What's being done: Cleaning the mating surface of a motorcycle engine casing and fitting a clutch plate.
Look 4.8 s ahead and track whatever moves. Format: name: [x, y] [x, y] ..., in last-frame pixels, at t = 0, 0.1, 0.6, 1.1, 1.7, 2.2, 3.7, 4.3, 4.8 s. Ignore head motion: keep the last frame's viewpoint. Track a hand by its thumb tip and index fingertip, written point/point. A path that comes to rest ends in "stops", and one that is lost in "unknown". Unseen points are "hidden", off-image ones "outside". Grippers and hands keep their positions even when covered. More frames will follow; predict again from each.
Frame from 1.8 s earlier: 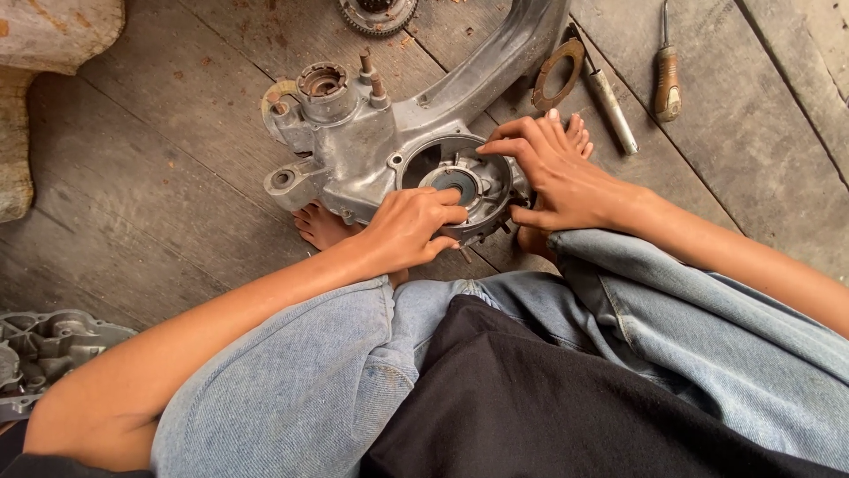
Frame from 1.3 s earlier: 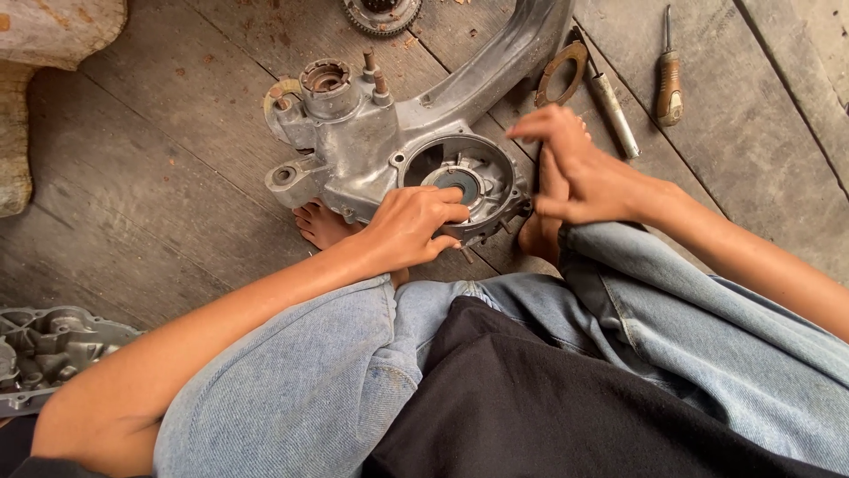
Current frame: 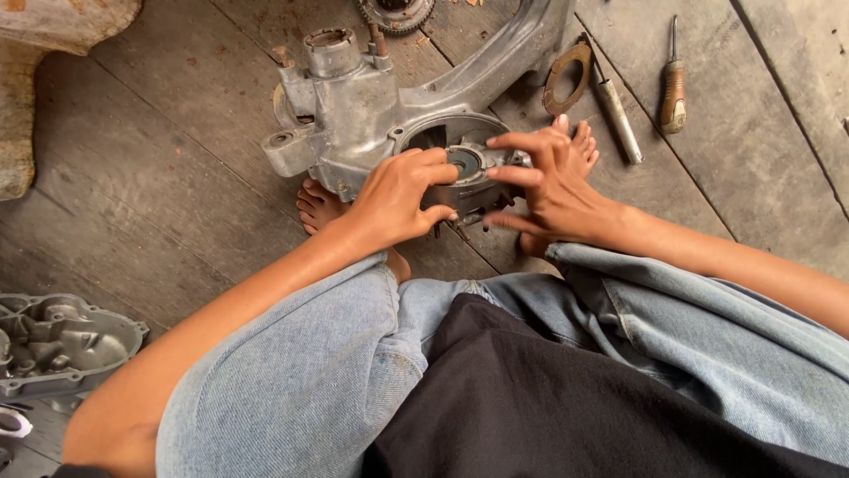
aluminium engine casing with long arm: [398, 113] [399, 113] [396, 100] [405, 72] [409, 67] [398, 71] [399, 114] stops
brown clutch plate ring: [568, 78] [568, 78] [568, 78] [568, 78] [568, 78] [573, 77] [575, 79] [578, 84] [590, 55]
metal scraper with tube handle: [612, 100] [612, 100] [612, 100] [612, 100] [617, 109] [612, 107] [601, 105] [617, 102] [667, 48]
left hand: [450, 216]/[451, 192] [451, 215]/[450, 191] [444, 191]/[437, 163] [428, 140]/[415, 107] [398, 104]/[403, 62] [382, 140]/[384, 54] [397, 180]/[380, 118] stops
right hand: [486, 223]/[481, 172] [480, 212]/[479, 170] [481, 226]/[484, 157] [585, 83]/[603, 20] [584, 76]/[599, 53] [577, 77]/[596, 52] [583, 81]/[594, 39] [598, 77]/[613, 46] [637, 44]/[664, 3]

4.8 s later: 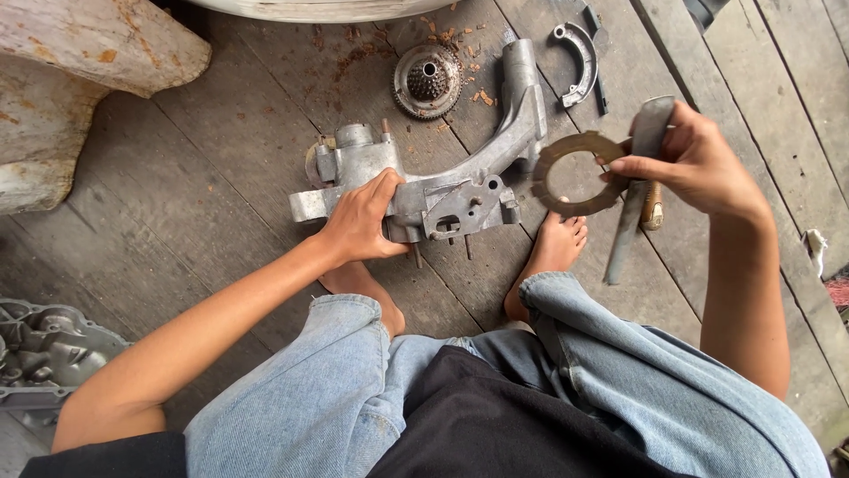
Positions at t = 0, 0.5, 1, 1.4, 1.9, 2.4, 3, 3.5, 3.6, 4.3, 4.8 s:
brown clutch plate ring: [580, 174] [488, 214] [484, 220] [478, 219] [476, 219] [475, 220] [477, 217] [477, 217] [477, 217] [467, 213] [463, 213]
metal scraper with tube handle: [635, 189] [551, 217] [552, 225] [544, 213] [540, 210] [531, 199] [558, 220] [611, 173] [600, 192] [522, 263] [530, 253]
left hand: [410, 245]/[400, 191] [411, 245]/[402, 190] [423, 259]/[406, 181] [455, 240]/[437, 173] [459, 242]/[428, 167] [463, 241]/[430, 174] [476, 271]/[436, 173] [455, 278]/[460, 263] [439, 294]/[431, 294] [462, 257]/[481, 256] [464, 244]/[480, 247]
right hand: [617, 169]/[639, 144] [511, 198]/[507, 160] [508, 198]/[523, 186] [504, 199]/[517, 180] [495, 191]/[505, 184] [484, 189]/[496, 160] [545, 176]/[531, 190] [593, 174]/[603, 116] [582, 202]/[580, 135] [512, 278]/[477, 234] [507, 255]/[469, 229]

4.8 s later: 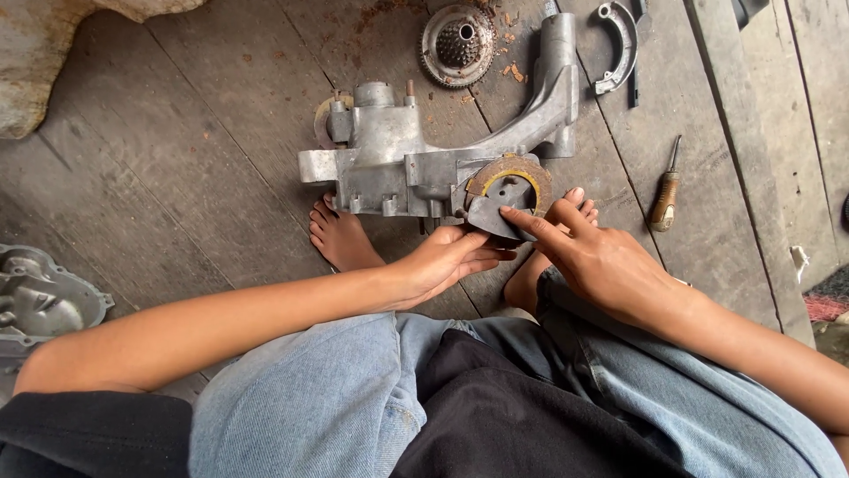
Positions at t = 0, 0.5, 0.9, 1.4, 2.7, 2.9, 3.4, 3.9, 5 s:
metal scraper with tube handle: [570, 247] [564, 233] [557, 234] [560, 230] [567, 224] [574, 232] [604, 242] [601, 242] [595, 235]
left hand: [497, 229]/[509, 233] [497, 203]/[499, 221] [496, 203]/[510, 227] [493, 200]/[507, 224] [489, 199]/[501, 223] [487, 200]/[503, 223] [491, 199]/[509, 227] [492, 203]/[498, 254] [497, 202]/[503, 242]
right hand: [548, 247]/[509, 215] [533, 218]/[530, 193] [526, 215]/[506, 171] [521, 210]/[504, 168] [508, 201]/[497, 168] [508, 199]/[494, 165] [522, 198]/[490, 155] [513, 197]/[491, 158] [508, 191]/[486, 153]

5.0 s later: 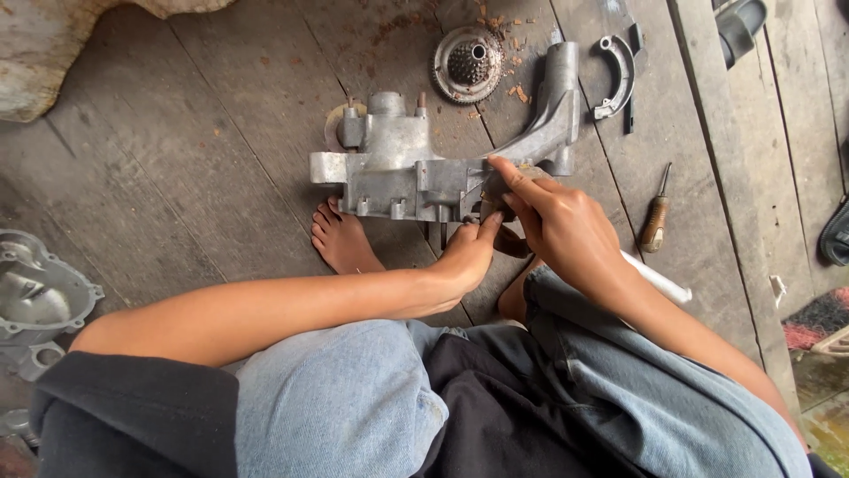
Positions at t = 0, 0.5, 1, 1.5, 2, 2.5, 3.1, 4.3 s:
metal scraper with tube handle: [593, 243] [609, 253] [600, 243] [619, 252] [632, 244] [624, 246] [614, 237] [613, 245]
right hand: [512, 199]/[493, 161] [527, 203]/[504, 162] [515, 193]/[497, 155] [523, 200]/[501, 159] [522, 212]/[509, 178] [512, 207]/[511, 194] [506, 197]/[504, 186] [509, 201]/[507, 185]

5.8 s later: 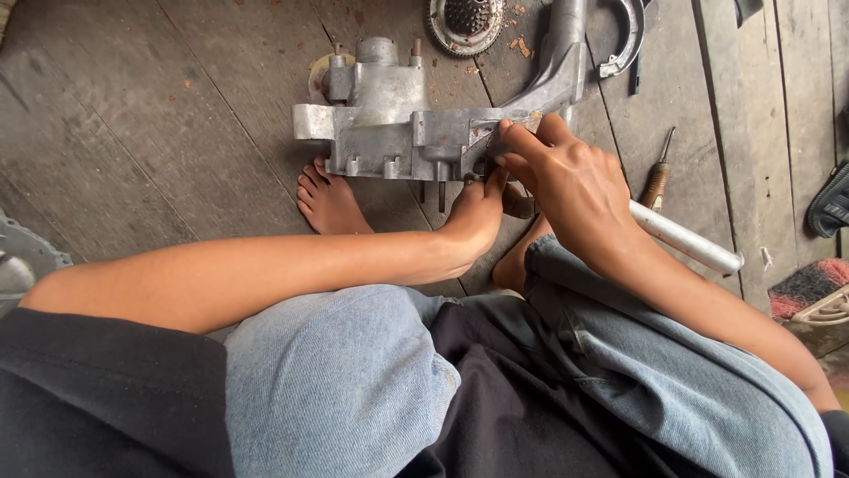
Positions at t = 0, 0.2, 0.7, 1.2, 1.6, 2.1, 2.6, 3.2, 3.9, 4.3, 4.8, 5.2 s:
brown clutch plate ring: [524, 170] [530, 164] [525, 165] [526, 165] [528, 166] [528, 165] [542, 156] [529, 152] [566, 151] [538, 150] [539, 147] [528, 147]
metal scraper with tube handle: [617, 204] [646, 204] [630, 203] [652, 205] [631, 195] [633, 195] [667, 202] [642, 164] [688, 219] [633, 231] [639, 241] [638, 238]
left hand: [514, 164]/[517, 194] [516, 164]/[519, 198] [513, 166]/[518, 199] [513, 165]/[516, 193] [516, 162]/[518, 193] [514, 158]/[516, 205] [535, 176]/[536, 209] [538, 186]/[538, 208] [593, 121]/[547, 171] [544, 143]/[512, 116] [522, 147]/[546, 91] [516, 115]/[558, 109]
right hand: [511, 159]/[508, 140] [522, 160]/[522, 145] [514, 158]/[511, 137] [525, 167]/[523, 153] [511, 150]/[512, 140] [513, 147]/[522, 139] [573, 153]/[591, 102] [550, 140]/[561, 85] [601, 193]/[601, 140] [542, 223]/[526, 187] stops

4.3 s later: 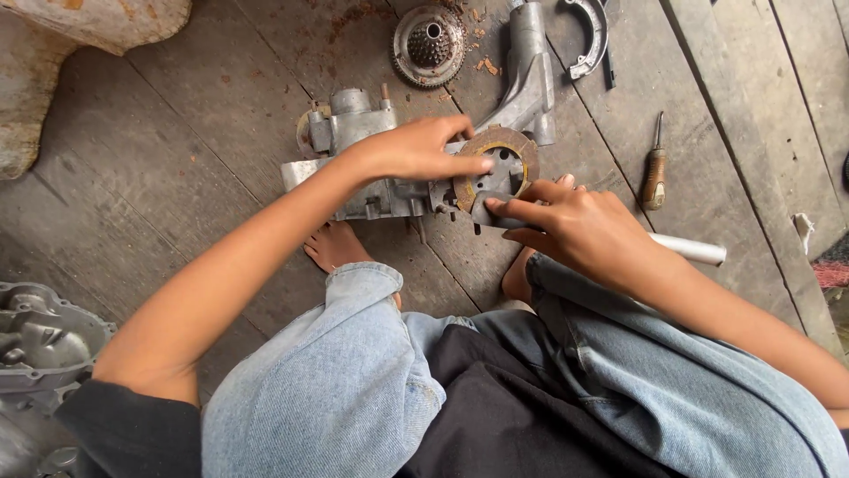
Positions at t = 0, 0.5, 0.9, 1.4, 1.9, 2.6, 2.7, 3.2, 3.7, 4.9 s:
brown clutch plate ring: [496, 169] [494, 167] [480, 170] [478, 169] [478, 173] [488, 182] stops
metal scraper with tube handle: [600, 232] [608, 241] [608, 238] [609, 238] [610, 258] [613, 256] [608, 256] [604, 249] [601, 252] [596, 249]
left hand: [494, 163]/[471, 139] [475, 170]/[492, 113] [462, 143]/[500, 131] [459, 185]/[458, 131] [464, 191]/[456, 150] [474, 195]/[455, 147] [474, 189]/[454, 145] [473, 176]/[454, 146] [477, 178]/[454, 139] [475, 172]/[454, 138]
right hand: [511, 237]/[491, 205] [510, 241]/[492, 208] [510, 239]/[495, 204] [511, 244]/[488, 213] [528, 247]/[488, 214] [526, 246]/[494, 222] [520, 247]/[488, 217] [496, 244]/[484, 213] [493, 248]/[483, 217] [487, 249]/[474, 216]

